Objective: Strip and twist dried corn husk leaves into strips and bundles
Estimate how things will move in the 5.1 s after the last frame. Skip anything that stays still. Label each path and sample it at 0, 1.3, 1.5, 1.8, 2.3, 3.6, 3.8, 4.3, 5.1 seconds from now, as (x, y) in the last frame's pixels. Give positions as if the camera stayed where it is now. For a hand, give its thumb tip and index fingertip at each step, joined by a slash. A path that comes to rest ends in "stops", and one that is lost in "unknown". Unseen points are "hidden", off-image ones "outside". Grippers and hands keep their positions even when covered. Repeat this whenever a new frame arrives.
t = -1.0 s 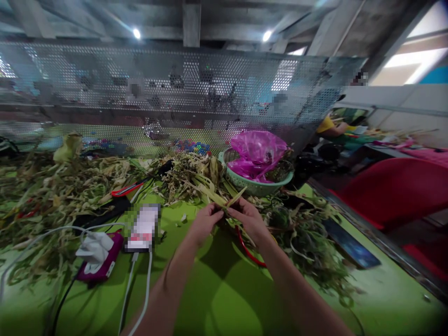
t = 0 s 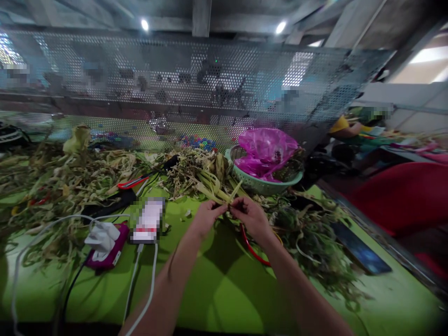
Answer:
left hand: (229, 207)/(227, 208) (231, 210)/(230, 207) (226, 207)/(223, 205) (223, 206)/(220, 205) (234, 217)/(232, 211) (228, 216)/(230, 210) (234, 216)/(232, 209) (231, 212)/(228, 212) (226, 215)/(227, 212)
right hand: (229, 209)/(233, 206) (232, 205)/(235, 210) (233, 206)/(231, 200) (229, 216)/(224, 212) (231, 206)/(234, 205) (231, 206)/(236, 204) (232, 206)/(233, 203) (241, 199)/(240, 199) (230, 209)/(229, 210)

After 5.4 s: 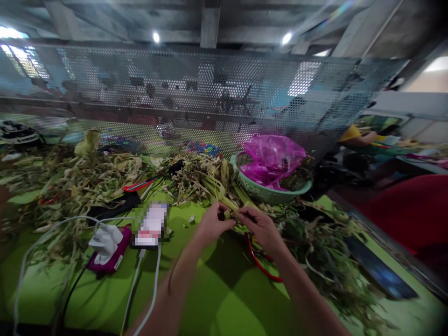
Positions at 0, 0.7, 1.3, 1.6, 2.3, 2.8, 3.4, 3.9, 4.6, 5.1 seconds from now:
left hand: (233, 222)/(227, 212) (235, 218)/(237, 211) (233, 220)/(233, 214) (230, 218)/(229, 212) (229, 209)/(223, 208) (230, 209)/(223, 210) (235, 212)/(227, 213) (231, 221)/(228, 219) (236, 215)/(238, 218) (237, 218)/(239, 221)
right hand: (238, 215)/(235, 215) (238, 214)/(236, 215) (239, 214)/(239, 214) (239, 214)/(237, 209) (248, 207)/(251, 199) (245, 208)/(245, 200) (232, 218)/(233, 207) (247, 208)/(247, 210) (247, 208)/(244, 214) (254, 205)/(254, 203)

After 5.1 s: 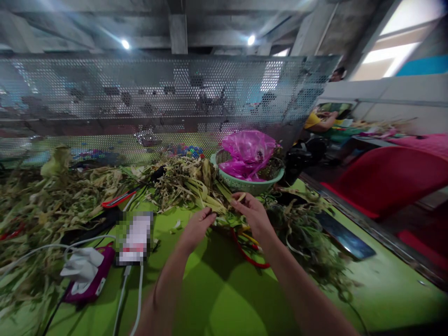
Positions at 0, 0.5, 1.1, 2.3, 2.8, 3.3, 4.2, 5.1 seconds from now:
pale green corn husk bundle: (221, 210) (217, 205) (218, 208) (218, 209) (210, 203) (213, 205) (213, 208) (217, 211)
left hand: (218, 215)/(221, 218) (215, 209)/(216, 212) (213, 207)/(210, 215) (212, 207)/(216, 208) (212, 207)/(210, 202) (212, 206)/(213, 205) (211, 206)/(211, 207) (214, 207)/(214, 211)
right hand: (232, 199)/(233, 197) (220, 210)/(224, 216) (228, 211)/(231, 217) (227, 203)/(227, 202) (214, 217)/(216, 215) (219, 221)/(217, 222) (219, 209)/(221, 204) (224, 206)/(226, 211)

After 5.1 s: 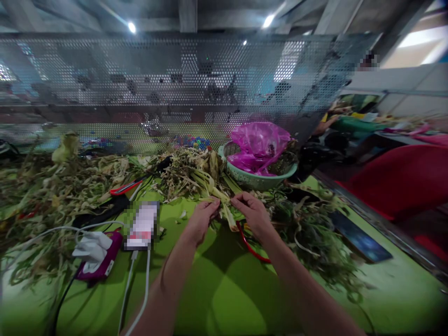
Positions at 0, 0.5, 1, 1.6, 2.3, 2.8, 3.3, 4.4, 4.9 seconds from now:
left hand: (222, 200)/(221, 204) (228, 208)/(222, 203) (219, 210)/(225, 202) (226, 210)/(222, 206) (228, 208)/(225, 210) (219, 199)/(218, 201) (218, 200)/(214, 202) (229, 214)/(232, 216) (230, 210)/(230, 212)
right hand: (232, 199)/(234, 205) (228, 205)/(228, 201) (230, 205)/(231, 203) (227, 207)/(228, 207) (229, 202)/(231, 204) (226, 201)/(227, 206) (223, 204)/(227, 211) (225, 205)/(227, 203) (228, 200)/(231, 196)

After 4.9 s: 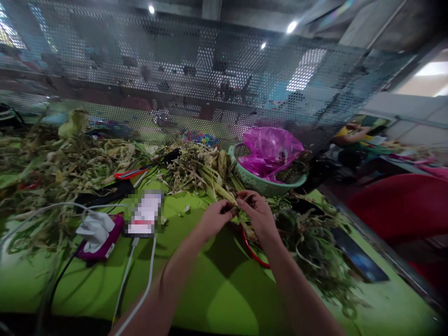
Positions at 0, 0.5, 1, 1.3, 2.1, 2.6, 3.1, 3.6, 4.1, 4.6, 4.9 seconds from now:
pale green corn husk bundle: (234, 203) (230, 202) (229, 200) (225, 197) (222, 197) (226, 201) stops
left hand: (238, 211)/(237, 213) (231, 200)/(228, 204) (227, 199)/(224, 199) (226, 198)/(223, 196) (223, 199)/(219, 195) (228, 197)/(228, 198) (235, 200)/(232, 201) (235, 202)/(235, 199) (230, 198)/(235, 197) (230, 197)/(236, 198) (231, 199)/(226, 199)
right hand: (238, 200)/(240, 197) (234, 203)/(236, 209) (239, 204)/(237, 196) (228, 212)/(223, 209) (227, 212)/(221, 214) (237, 204)/(238, 203) (238, 204)/(239, 203) (235, 210)/(238, 210) (232, 210)/(232, 209) (232, 211)/(226, 210) (234, 205)/(233, 207)

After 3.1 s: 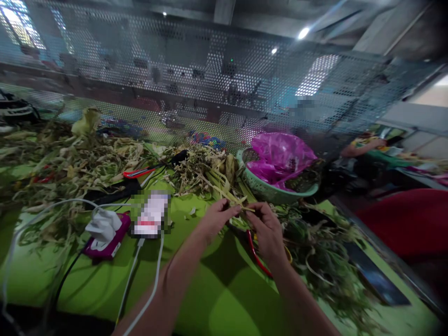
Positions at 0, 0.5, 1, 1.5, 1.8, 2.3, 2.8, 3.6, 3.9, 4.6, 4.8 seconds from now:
left hand: (244, 207)/(241, 207) (244, 209)/(243, 205) (239, 204)/(244, 204) (240, 203)/(245, 205) (240, 205)/(235, 205) (246, 213)/(245, 212) (234, 205)/(236, 205) (242, 219)/(244, 223) (243, 219)/(245, 220) (238, 212)/(241, 214) (236, 214)/(240, 215)
right hand: (247, 211)/(248, 210) (243, 217)/(247, 218) (241, 216)/(240, 216) (240, 218)/(235, 216) (243, 212)/(242, 213) (248, 209)/(249, 214) (243, 208)/(242, 214) (245, 212)/(239, 211) (245, 210)/(242, 208) (244, 209)/(243, 207) (248, 209)/(248, 208)

